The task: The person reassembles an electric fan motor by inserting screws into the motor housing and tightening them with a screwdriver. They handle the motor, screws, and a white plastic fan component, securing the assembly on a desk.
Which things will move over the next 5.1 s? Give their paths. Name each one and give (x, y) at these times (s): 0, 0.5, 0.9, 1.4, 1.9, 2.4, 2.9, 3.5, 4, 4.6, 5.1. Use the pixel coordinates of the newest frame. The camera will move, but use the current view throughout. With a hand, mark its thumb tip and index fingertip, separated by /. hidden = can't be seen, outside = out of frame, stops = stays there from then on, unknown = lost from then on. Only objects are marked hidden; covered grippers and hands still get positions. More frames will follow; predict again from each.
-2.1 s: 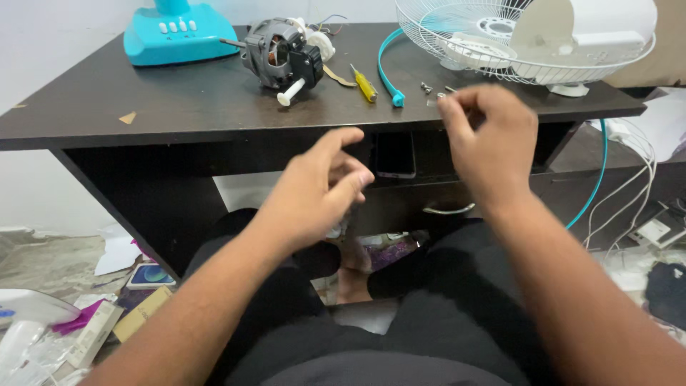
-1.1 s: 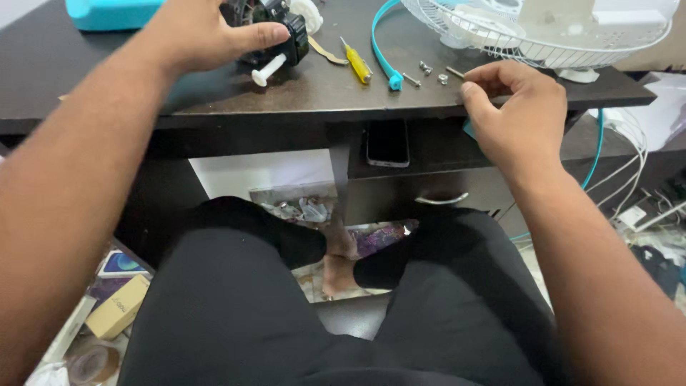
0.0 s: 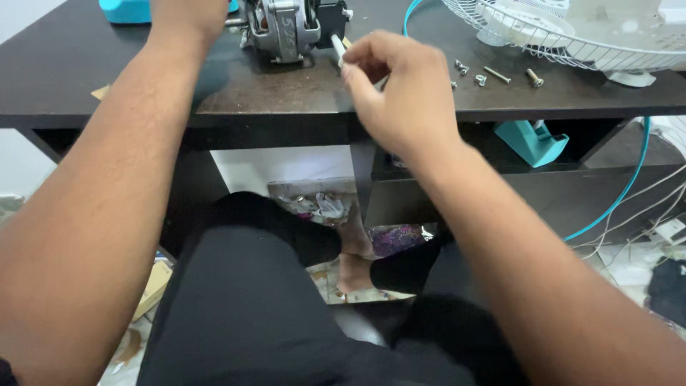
long thin metal screw: (496, 74) (496, 74) (496, 74) (496, 74) (513, 78) outside (319, 4) (310, 10) (301, 8) (300, 4) hidden
right hand: (349, 67)/(351, 58) (391, 86)/(390, 78) (395, 118)/(395, 109) (552, 56)/(552, 50) (533, 81)/(533, 82) outside outside outside (316, 14)/(318, 4) (314, 26)/(317, 11) (321, 29)/(327, 4)

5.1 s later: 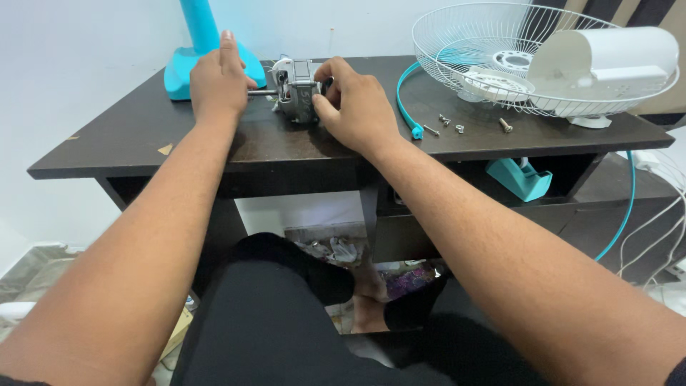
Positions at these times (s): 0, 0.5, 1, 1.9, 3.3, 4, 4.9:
grey metal fan motor: (299, 91) (307, 92) (307, 92) (307, 93) (310, 93) (317, 92) (315, 85)
left hand: (231, 33)/(246, 70) (262, 52)/(278, 96) (272, 81)/(273, 59) (286, 113)/(290, 78) (287, 124)/(289, 82) (287, 110)/(284, 87) (285, 103)/(286, 86)
right hand: (318, 97)/(321, 80) (315, 83)/(335, 82) (311, 87)/(333, 74) (315, 84)/(333, 69) (322, 70)/(332, 65) (343, 63)/(344, 61) unknown

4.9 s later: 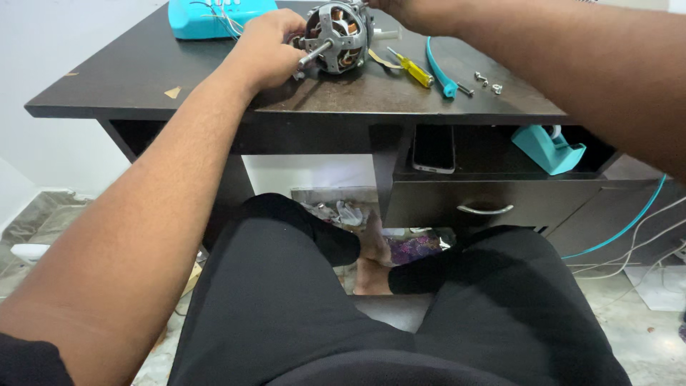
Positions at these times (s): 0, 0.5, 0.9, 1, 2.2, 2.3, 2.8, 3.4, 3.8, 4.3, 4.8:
grey metal fan motor: (337, 38) (335, 38) (342, 49) (340, 42) (339, 44) (340, 43) (334, 49) (336, 56) (337, 54) stops
left hand: (302, 56)/(304, 36) (301, 54)/(299, 39) (309, 61)/(313, 42) (314, 59)/(314, 37) (333, 85)/outside (333, 84)/(319, 0) (317, 31)/(310, 24) (343, 3)/(335, 8) (344, 1)/(337, 15) stops

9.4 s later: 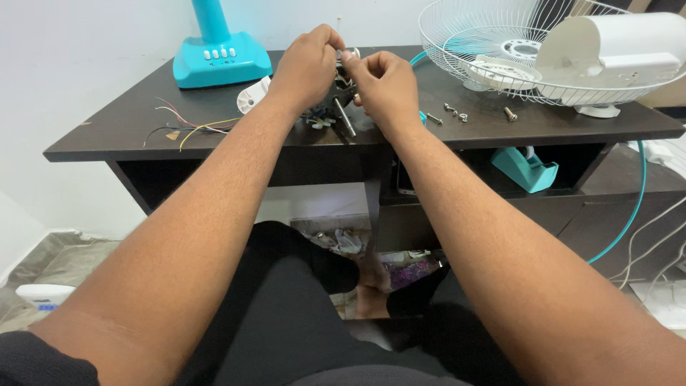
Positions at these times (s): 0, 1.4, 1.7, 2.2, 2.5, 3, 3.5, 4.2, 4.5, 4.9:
left hand: (326, 45)/(336, 50) (327, 45)/(337, 48) (326, 46)/(338, 49) (328, 45)/(338, 48) (328, 44)/(340, 47) (327, 48)/(342, 53) (329, 48)/(342, 54) (336, 42)/(335, 41) (351, 48)/(338, 53) (338, 117)/(317, 47)
right hand: (354, 53)/(357, 76) (356, 60)/(361, 79) (356, 54)/(360, 76) (355, 57)/(362, 77) (354, 53)/(361, 75) (348, 57)/(358, 74) (352, 55)/(359, 76) (367, 57)/(366, 77) (460, 22)/(463, 27) (489, 76)/(492, 61)

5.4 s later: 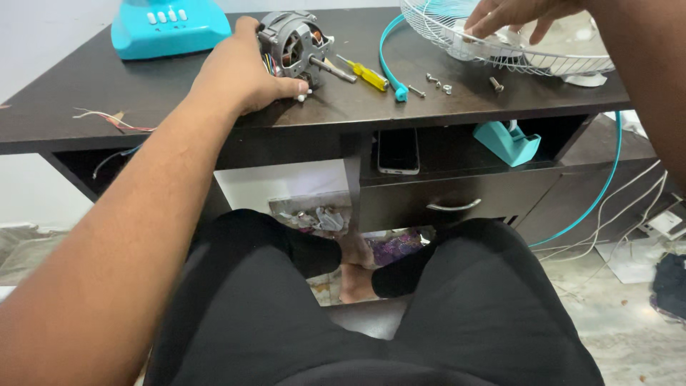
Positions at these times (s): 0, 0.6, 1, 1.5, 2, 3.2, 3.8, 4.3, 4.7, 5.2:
grey metal fan motor: (294, 47) (287, 57) (279, 44) (271, 63) (417, 184) (528, 300) (521, 306) (535, 307) (529, 314) (536, 301)
round white slotted plastic motor cover: (491, 41) (477, 42) (412, 39) (283, 33) hidden (669, 254) (568, 273) (598, 274) (567, 278) (588, 266)
left hand: (301, 94)/(252, 29) (283, 82)/(271, 69) (250, 49)/(255, 55) (239, 39)/(242, 47) (355, 169)/(363, 178) (495, 276)/(493, 291) (493, 277)/(496, 287) (503, 250)/(487, 277) (505, 255)/(492, 279) (504, 317)/(500, 260)
right hand: (474, 41)/(475, 25) (468, 22)/(472, 18) (471, 18)/(479, 18) (464, 13)/(471, 12) (480, 20)/(483, 17) (555, 159)/(550, 186) (504, 208)/(512, 225) (541, 198)/(549, 201) (548, 235)/(534, 229) (540, 234)/(527, 220)

